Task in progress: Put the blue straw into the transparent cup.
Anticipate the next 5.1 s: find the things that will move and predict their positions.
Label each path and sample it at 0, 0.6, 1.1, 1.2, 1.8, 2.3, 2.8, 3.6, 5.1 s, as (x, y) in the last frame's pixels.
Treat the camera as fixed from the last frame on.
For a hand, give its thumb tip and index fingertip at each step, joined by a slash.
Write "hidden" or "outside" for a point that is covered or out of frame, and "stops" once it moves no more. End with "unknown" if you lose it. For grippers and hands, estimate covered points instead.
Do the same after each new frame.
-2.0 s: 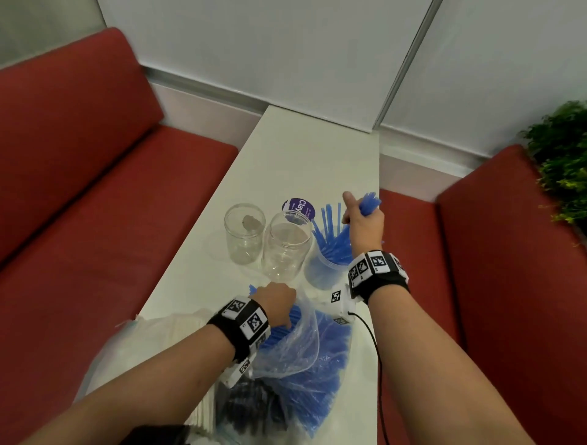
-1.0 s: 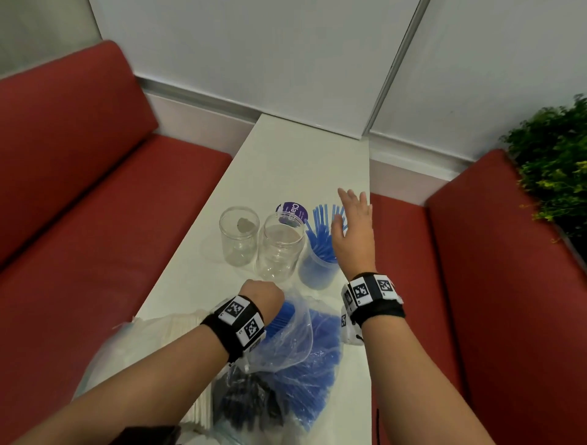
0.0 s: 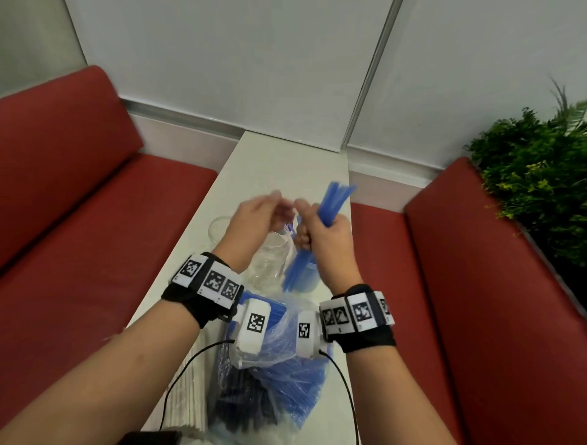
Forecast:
bunch of blue straws: (317, 236) (324, 226) (370, 175) (365, 179) (340, 222) hidden hidden hidden hidden
bunch of blue straws: hidden hidden hidden hidden hidden hidden hidden (289, 264) (367, 181)
clear plastic bag of blue straws: (288, 362) (288, 362) (288, 362) (288, 362) (290, 351) (290, 351) (288, 355) stops
left hand: (277, 191)/(294, 208) (299, 270)/(305, 272) (279, 254)/(281, 267) (276, 273)/(274, 281) (268, 305)/(268, 305) (266, 299)/(265, 299) (261, 302)/(259, 302) (332, 200)/(332, 220) (273, 288)/(272, 294)
right hand: (296, 201)/(303, 221) (312, 183)/(330, 211) (361, 141)/(367, 166) (359, 148)/(364, 172) (336, 198)/(339, 200) (335, 198)/(334, 195) (309, 243)/(294, 232) (266, 244)/(278, 256) (357, 149)/(361, 173)

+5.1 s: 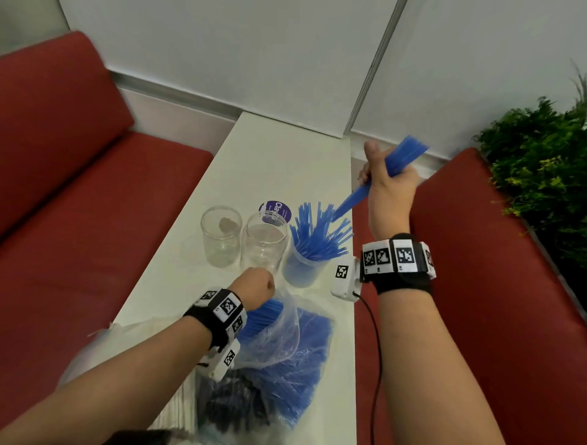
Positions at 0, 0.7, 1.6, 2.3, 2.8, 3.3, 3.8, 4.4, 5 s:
bunch of blue straws: (378, 180) (336, 223) (323, 230) hidden hidden hidden hidden hidden hidden
bunch of blue straws: hidden hidden hidden hidden (271, 278) (340, 195) (325, 209) (296, 243) (342, 208)
clear plastic bag of blue straws: (286, 356) (287, 353) (287, 354) (280, 356) (266, 367) (283, 377) (283, 377) (283, 377) (287, 357)
left hand: (269, 287)/(268, 293) (261, 310)/(262, 306) (254, 303)/(257, 302) (255, 293)/(252, 290) (310, 242)/(286, 254) (275, 235)/(296, 267) (291, 243)/(305, 248) (277, 272)/(280, 277) (267, 311)/(264, 305)
right hand: (369, 142)/(372, 171) (326, 200)/(327, 210) (327, 216)/(328, 207) (285, 267)/(271, 245) (250, 276)/(261, 290) (308, 177)/(317, 201) (291, 201)/(295, 222) (278, 211)/(291, 235) (333, 178)/(337, 201)

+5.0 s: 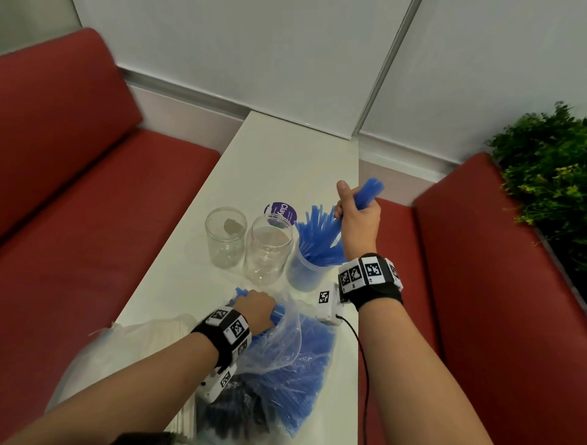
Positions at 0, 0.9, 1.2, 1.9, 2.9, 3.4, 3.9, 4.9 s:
bunch of blue straws: (349, 215) (331, 234) hidden hidden hidden hidden hidden hidden
bunch of blue straws: hidden hidden hidden (272, 293) (340, 227) (316, 249) (350, 215) hidden
clear plastic bag of blue straws: (289, 364) (289, 362) (287, 363) (266, 377) (284, 379) (284, 379) (289, 364) (286, 363)
left hand: (269, 316)/(267, 309) (257, 312)/(265, 302) (263, 305)/(267, 298) (263, 271)/(260, 268) (299, 247)/(308, 262) (282, 271)/(283, 279) (269, 325)/(267, 314) (264, 308)/(264, 306)
right hand: (341, 183)/(345, 207) (329, 206)/(332, 204) (312, 222)/(318, 212) (253, 302)/(260, 304) (317, 201)/(332, 234) (330, 201)/(341, 229) (346, 177)/(350, 204) (309, 231)/(319, 217)

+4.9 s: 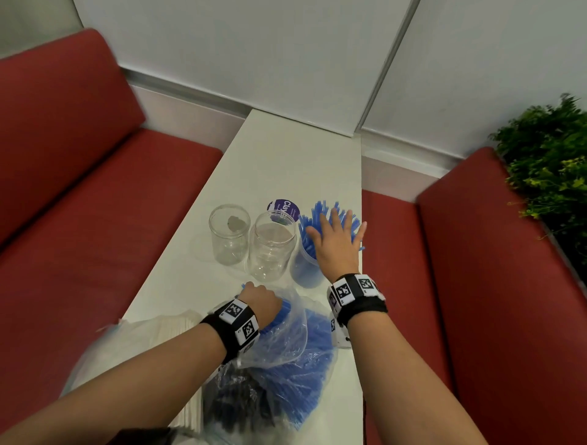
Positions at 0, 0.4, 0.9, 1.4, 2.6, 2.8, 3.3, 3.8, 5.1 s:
bunch of blue straws: hidden hidden (285, 277) (341, 247) (336, 242) (349, 223) (332, 232) hidden hidden
clear plastic bag of blue straws: (291, 359) (283, 357) (273, 362) (291, 362) (291, 362) (291, 362) (295, 358) (294, 357) (274, 376)
left hand: (268, 304)/(268, 302) (265, 298)/(265, 293) (310, 271)/(284, 263) (292, 195)/(308, 212) (278, 274)/(283, 289) (284, 294)/(282, 301) (271, 312)/(276, 305) (268, 307)/(271, 307) (361, 243)/(356, 246)
right hand: (312, 226)/(322, 213) (302, 255)/(292, 230) (267, 273)/(270, 286) (321, 215)/(324, 246) (342, 196)/(351, 225) (354, 179)/(358, 204) (326, 204)/(330, 217) (317, 225)/(325, 214) (284, 266)/(289, 261)

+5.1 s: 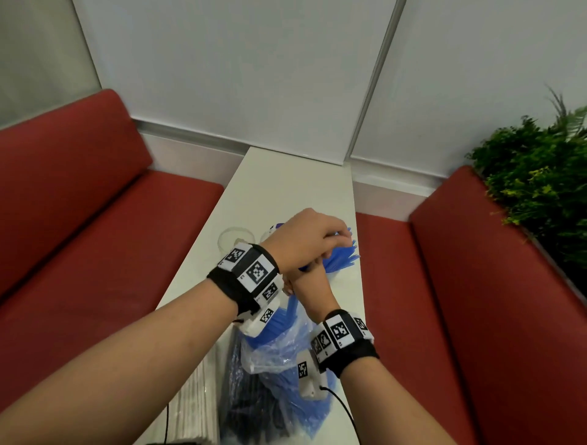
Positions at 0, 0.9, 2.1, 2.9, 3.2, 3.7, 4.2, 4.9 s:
bunch of blue straws: (295, 289) (334, 231) (343, 228) (325, 241) hidden hidden hidden hidden
bunch of blue straws: hidden hidden hidden hidden hidden (288, 296) (308, 270) (325, 249)
clear plastic bag of blue straws: (285, 365) (298, 367) (298, 367) (302, 362) (299, 364) (285, 360) (303, 362) (303, 362)
left hand: (351, 240)/(348, 244) (308, 252)/(320, 269) (280, 294)/(280, 302) (280, 315)/(282, 313) (275, 314)/(274, 311) (293, 267)/(290, 266) (316, 202)/(328, 219) (298, 267)/(298, 283)
right hand: (288, 271)/(292, 265) (313, 202)/(331, 229) (338, 217)/(341, 222) (319, 224)/(327, 211) (306, 239)/(317, 217) (273, 299)/(275, 304) (291, 256)/(302, 272) (333, 205)/(342, 231)

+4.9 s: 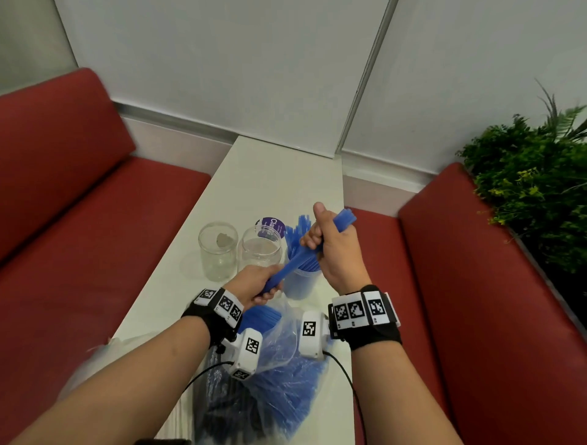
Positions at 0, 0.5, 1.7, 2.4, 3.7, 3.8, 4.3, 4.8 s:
bunch of blue straws: (308, 250) (324, 229) (308, 240) hidden hidden hidden hidden hidden
bunch of blue straws: hidden hidden hidden (264, 310) (309, 212) (312, 207) (293, 225) (293, 226)
clear plastic bag of blue straws: (284, 370) (286, 362) (286, 361) (271, 363) (279, 374) stops
left hand: (281, 267)/(280, 284) (264, 321)/(268, 319) (253, 318)/(252, 317) (256, 300)/(257, 293) (248, 254)/(274, 280) (250, 258)/(277, 280) (277, 261)/(290, 266) (277, 257)/(282, 264)
right hand: (317, 205)/(325, 233) (317, 192)/(321, 214) (315, 236)/(305, 227) (266, 318)/(258, 291) (290, 182)/(301, 205) (292, 177)/(303, 201) (270, 207)/(272, 212) (264, 212)/(279, 236)

